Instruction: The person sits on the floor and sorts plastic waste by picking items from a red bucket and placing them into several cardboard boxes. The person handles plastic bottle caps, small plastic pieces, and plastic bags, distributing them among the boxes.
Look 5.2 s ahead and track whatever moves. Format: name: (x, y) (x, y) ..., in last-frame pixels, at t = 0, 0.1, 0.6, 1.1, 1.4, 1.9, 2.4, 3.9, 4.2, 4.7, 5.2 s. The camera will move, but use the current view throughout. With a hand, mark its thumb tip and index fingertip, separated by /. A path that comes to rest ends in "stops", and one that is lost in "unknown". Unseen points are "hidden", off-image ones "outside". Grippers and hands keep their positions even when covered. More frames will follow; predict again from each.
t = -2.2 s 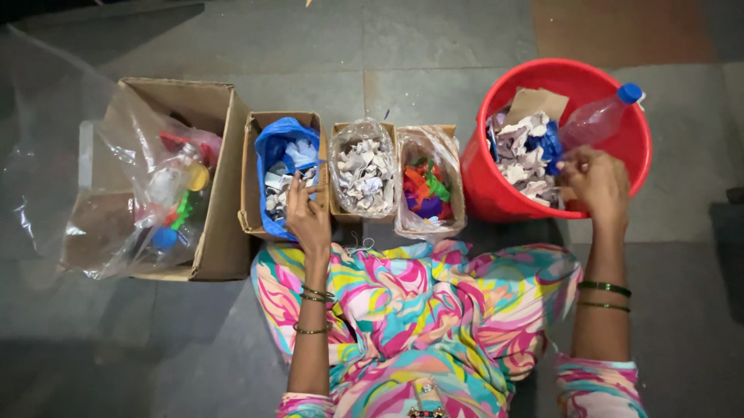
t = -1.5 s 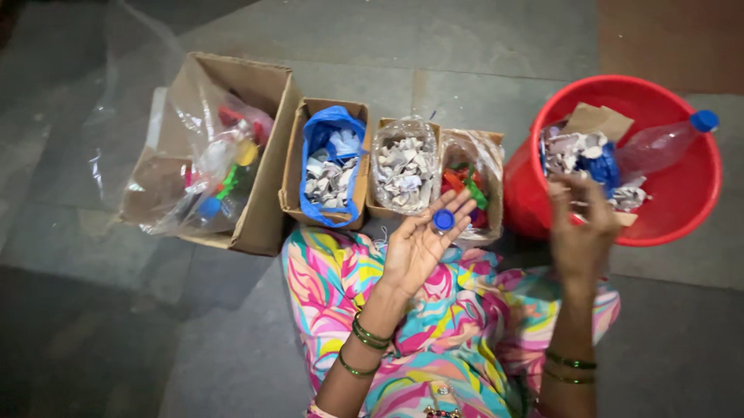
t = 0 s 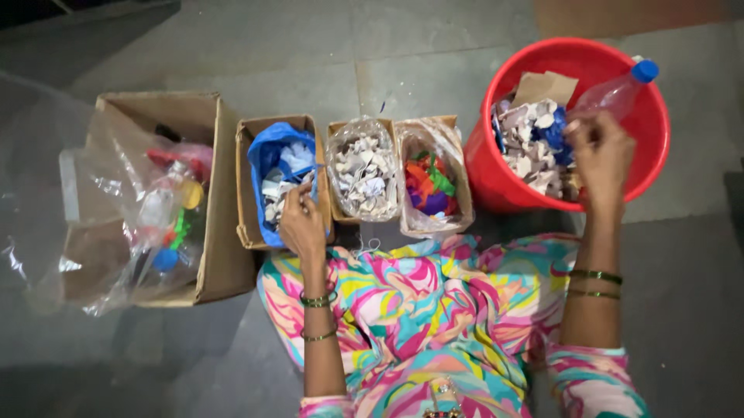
crumpled white scrap: hidden hidden hidden (558, 136) (580, 118) (320, 180) hidden hidden hidden hidden hidden
crumpled white scrap: hidden hidden hidden hidden hidden hidden hidden (577, 105) (571, 103) (372, 150) hidden
left hand: (304, 196)/(305, 186) (304, 197)/(305, 189) (303, 199)/(305, 193) (306, 199)/(308, 193) (306, 202)/(309, 194) (327, 207)/(323, 204) (320, 204)/(318, 198) (318, 204)/(321, 197) (322, 204)/(322, 196) (339, 211)/(318, 189) (341, 213)/(319, 189)
right hand: (578, 123)/(579, 118) (563, 134)/(571, 124) (534, 153)/(547, 147) (586, 120)/(574, 127) (594, 125)/(608, 116) (339, 188)/(341, 180) (433, 138)/(410, 139) (567, 110)/(581, 105) (565, 116)/(574, 118) (384, 166)/(380, 140) (399, 157)/(390, 143)

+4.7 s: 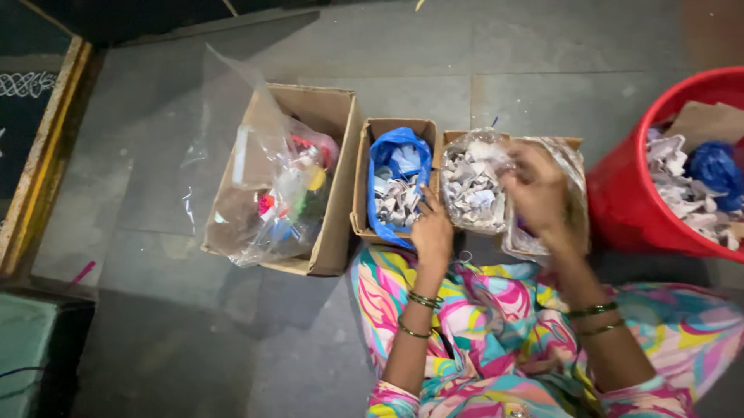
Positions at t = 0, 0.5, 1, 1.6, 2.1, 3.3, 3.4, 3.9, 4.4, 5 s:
large crumpled white scrap: hidden hidden hidden (721, 145) outside (393, 180) stops
crumpled white scrap: hidden hidden hidden hidden hidden hidden hidden (719, 151) (534, 231) hidden
left hand: (436, 212)/(419, 188) (437, 214)/(420, 188) (421, 213)/(416, 178) (422, 209)/(424, 184) (432, 204)/(437, 193) (427, 204)/(418, 187) (427, 203)/(417, 187) (425, 203)/(421, 192) (508, 207)/(529, 202) (399, 198)/(390, 181)
right hand: (502, 172)/(505, 145) (525, 164)/(519, 149) outside (728, 153)/outside outside (685, 197)/(665, 177) (695, 193)/(679, 172) (732, 155)/outside (573, 235)/(576, 221) (681, 161)/(679, 145)

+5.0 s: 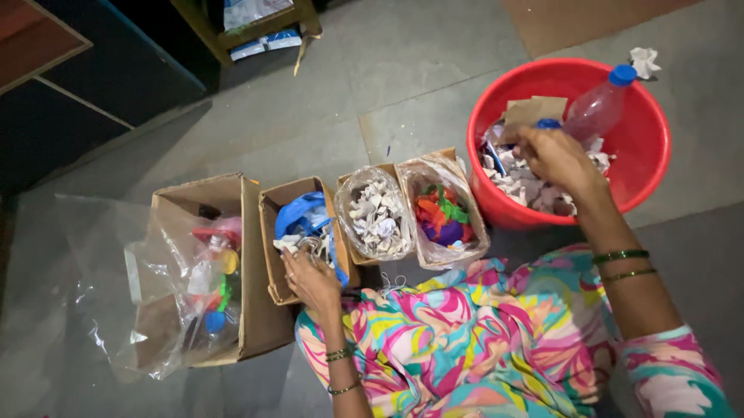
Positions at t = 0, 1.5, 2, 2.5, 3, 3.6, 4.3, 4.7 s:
crumpled white scrap: hidden hidden (448, 213) (292, 240) hidden hidden hidden hidden
left hand: (314, 256)/(302, 243) (317, 257)/(312, 246) (408, 232)/(421, 220) (301, 227)/(297, 224) (317, 232)/(291, 215) (316, 227)/(296, 214) (382, 195)/(378, 167) (328, 253)/(312, 241)
right hand: (522, 151)/(515, 138) (522, 182)/(521, 159) (463, 222)/(469, 198) (542, 154)/(541, 143) (487, 161)/(489, 149) (510, 124)/(505, 113) (493, 118)/(492, 116) (531, 140)/(543, 124)

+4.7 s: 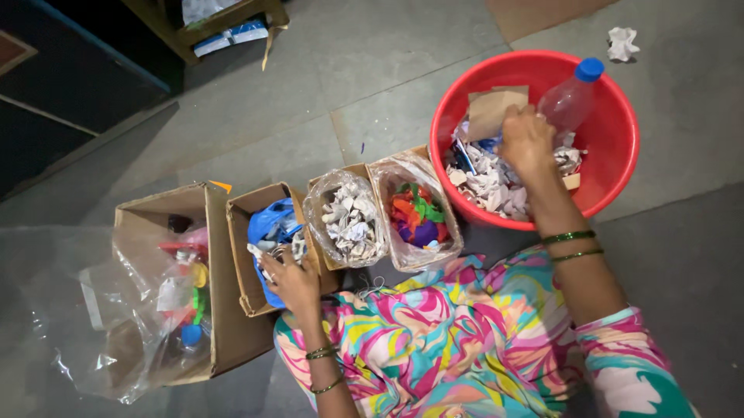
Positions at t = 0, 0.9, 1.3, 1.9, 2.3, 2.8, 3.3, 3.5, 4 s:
crumpled dark blue plastic bag: hidden (366, 265) (382, 285) (339, 276) (322, 261) (303, 244) (286, 230) stops
blue plastic liner bag: (277, 244) (277, 244) (277, 244) (277, 244) (277, 244) (277, 244) (282, 249) (293, 253) (279, 242)
left hand: (302, 257)/(285, 246) (369, 262)/(358, 241) (378, 291)/(377, 283) (324, 264)/(335, 267) (313, 216)/(308, 213) (305, 217)/(284, 204) (295, 293)/(276, 283) (278, 301)/(257, 290) (294, 310)/(244, 287)
right hand: (503, 137)/(515, 120) (396, 290)/(390, 269) (400, 286)/(404, 276) (359, 313)/(361, 286) (428, 301)/(431, 273) (439, 289)/(437, 270) (305, 230)/(294, 220) (300, 211)/(293, 203) (251, 191)/(255, 180)

